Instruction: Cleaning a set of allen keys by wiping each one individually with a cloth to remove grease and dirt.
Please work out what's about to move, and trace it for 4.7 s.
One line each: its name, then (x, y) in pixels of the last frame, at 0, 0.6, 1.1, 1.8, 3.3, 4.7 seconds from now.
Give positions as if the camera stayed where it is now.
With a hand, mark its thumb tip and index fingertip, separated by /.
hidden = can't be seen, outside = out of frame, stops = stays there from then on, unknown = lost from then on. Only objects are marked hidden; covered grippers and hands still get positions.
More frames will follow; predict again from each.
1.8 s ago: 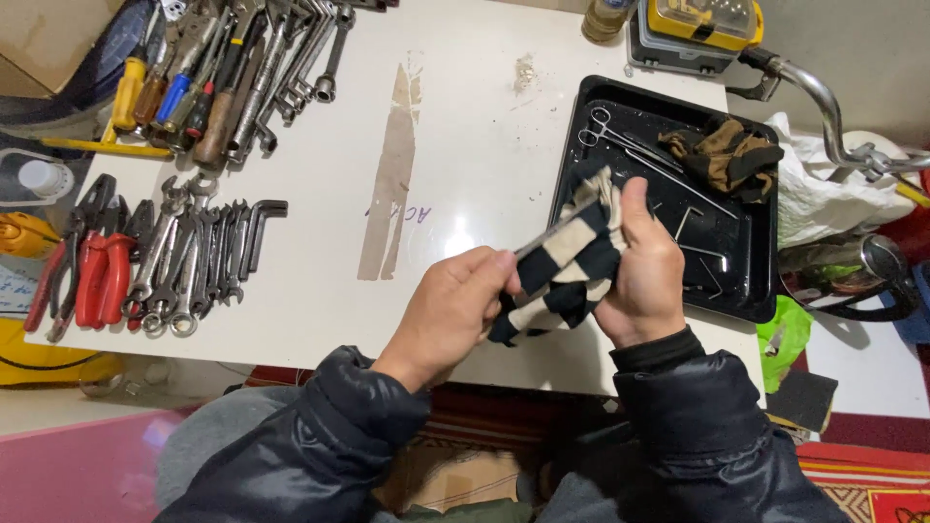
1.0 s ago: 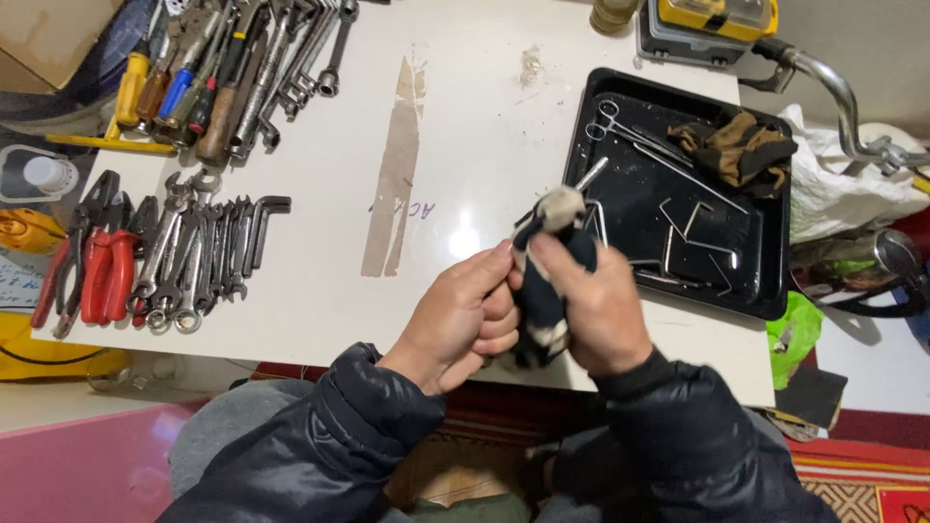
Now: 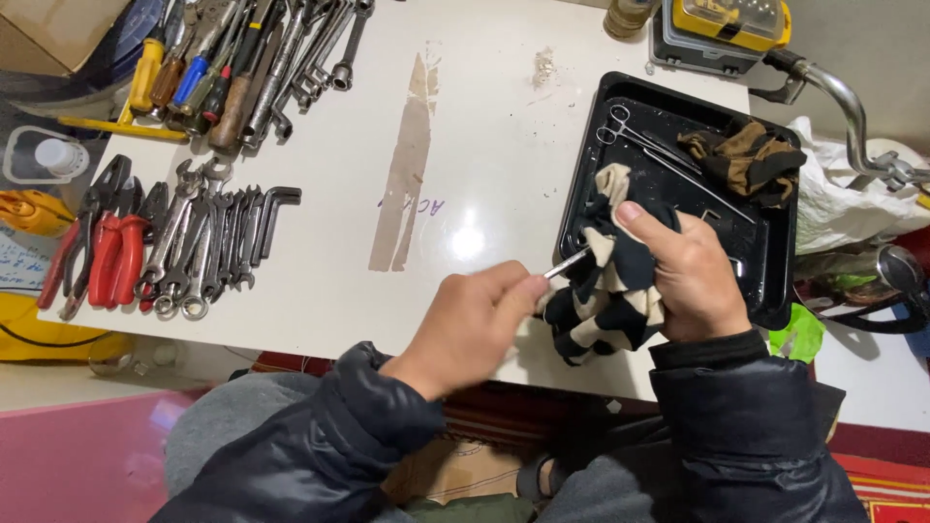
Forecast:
black and cream checkered cloth: (610, 272) (586, 252) (563, 272) (619, 252) (601, 243) (574, 253)
long silver allen key: (573, 260) (564, 210) (571, 219) (575, 246) (572, 252) (509, 244)
left hand: (535, 277)/(523, 310) (526, 246)/(531, 286) (527, 247)/(542, 281) (533, 261)/(536, 304) (557, 271)/(555, 285) (449, 234)/(454, 233)
right hand: (623, 206)/(627, 240) (621, 198)/(589, 197) (560, 234)/(563, 248) (639, 189)/(632, 206) (607, 200)/(603, 212) (575, 258)/(581, 255)

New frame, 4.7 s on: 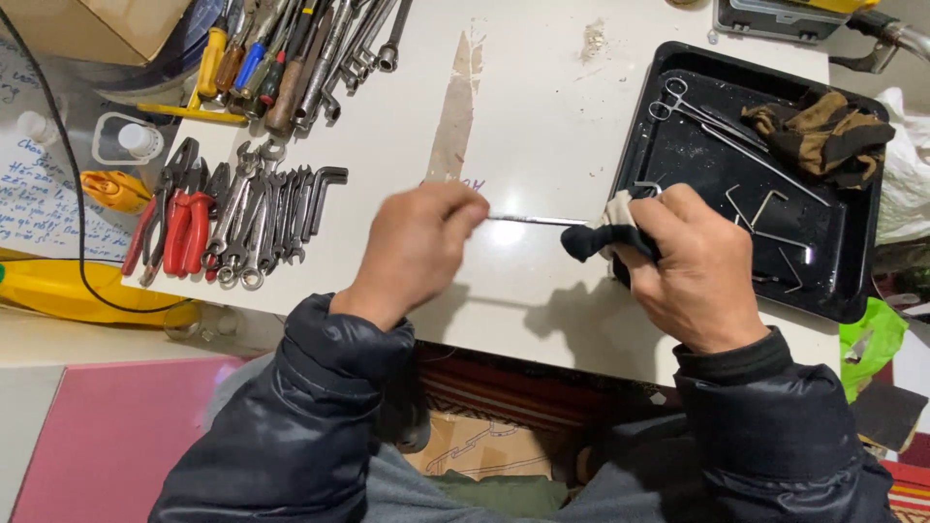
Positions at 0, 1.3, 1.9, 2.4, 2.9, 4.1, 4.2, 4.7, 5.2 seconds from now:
black and cream checkered cloth: (613, 232) (642, 184) (623, 222) (615, 248) (618, 277) (615, 224) (618, 228) stops
long silver allen key: (545, 221) (592, 233) (580, 239) (602, 217) (594, 223) (602, 229) (604, 234) (610, 231) (614, 234)
left hand: (483, 211)/(489, 209) (558, 250)/(575, 268) (558, 251)/(571, 260) (555, 248)/(574, 266) (553, 250)/(572, 276) (576, 257)/(589, 280) (577, 267)/(594, 291) (584, 261)/(598, 278) (591, 262)/(601, 274)
right hand: (615, 238)/(621, 234) (654, 177)/(649, 173) (653, 187)/(655, 169) (685, 169)/(657, 176) (668, 182)/(635, 194) (637, 149)/(629, 198) (645, 155)/(637, 195) (636, 159)/(628, 193) (638, 173)/(632, 206)

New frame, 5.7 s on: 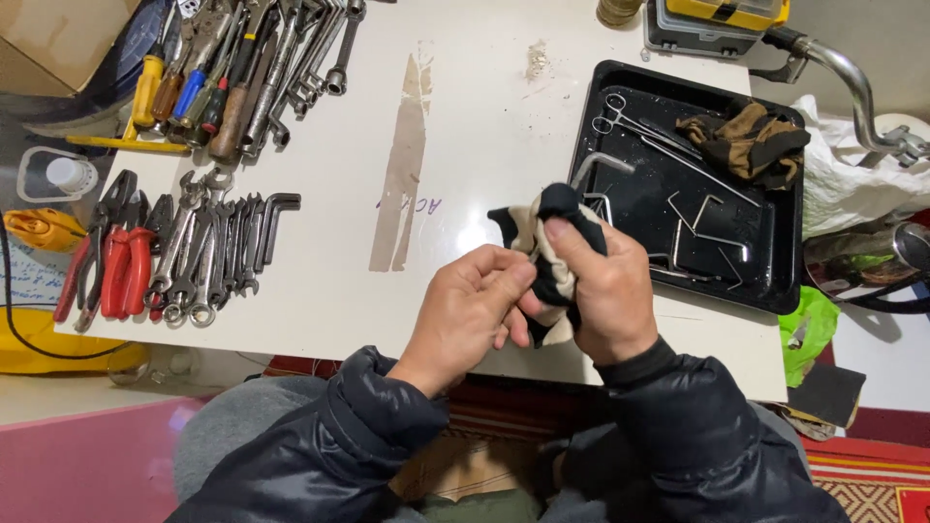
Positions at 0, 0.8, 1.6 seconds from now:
black and cream checkered cloth: (548, 254) (583, 247) (604, 279)
long silver allen key: (564, 206) (545, 258) (561, 235)
left hand: (527, 269)/(536, 274) (521, 266)/(539, 288) (527, 296)/(518, 287)
right hand: (544, 222)/(550, 245) (586, 196)/(592, 193) (638, 196)/(630, 198)

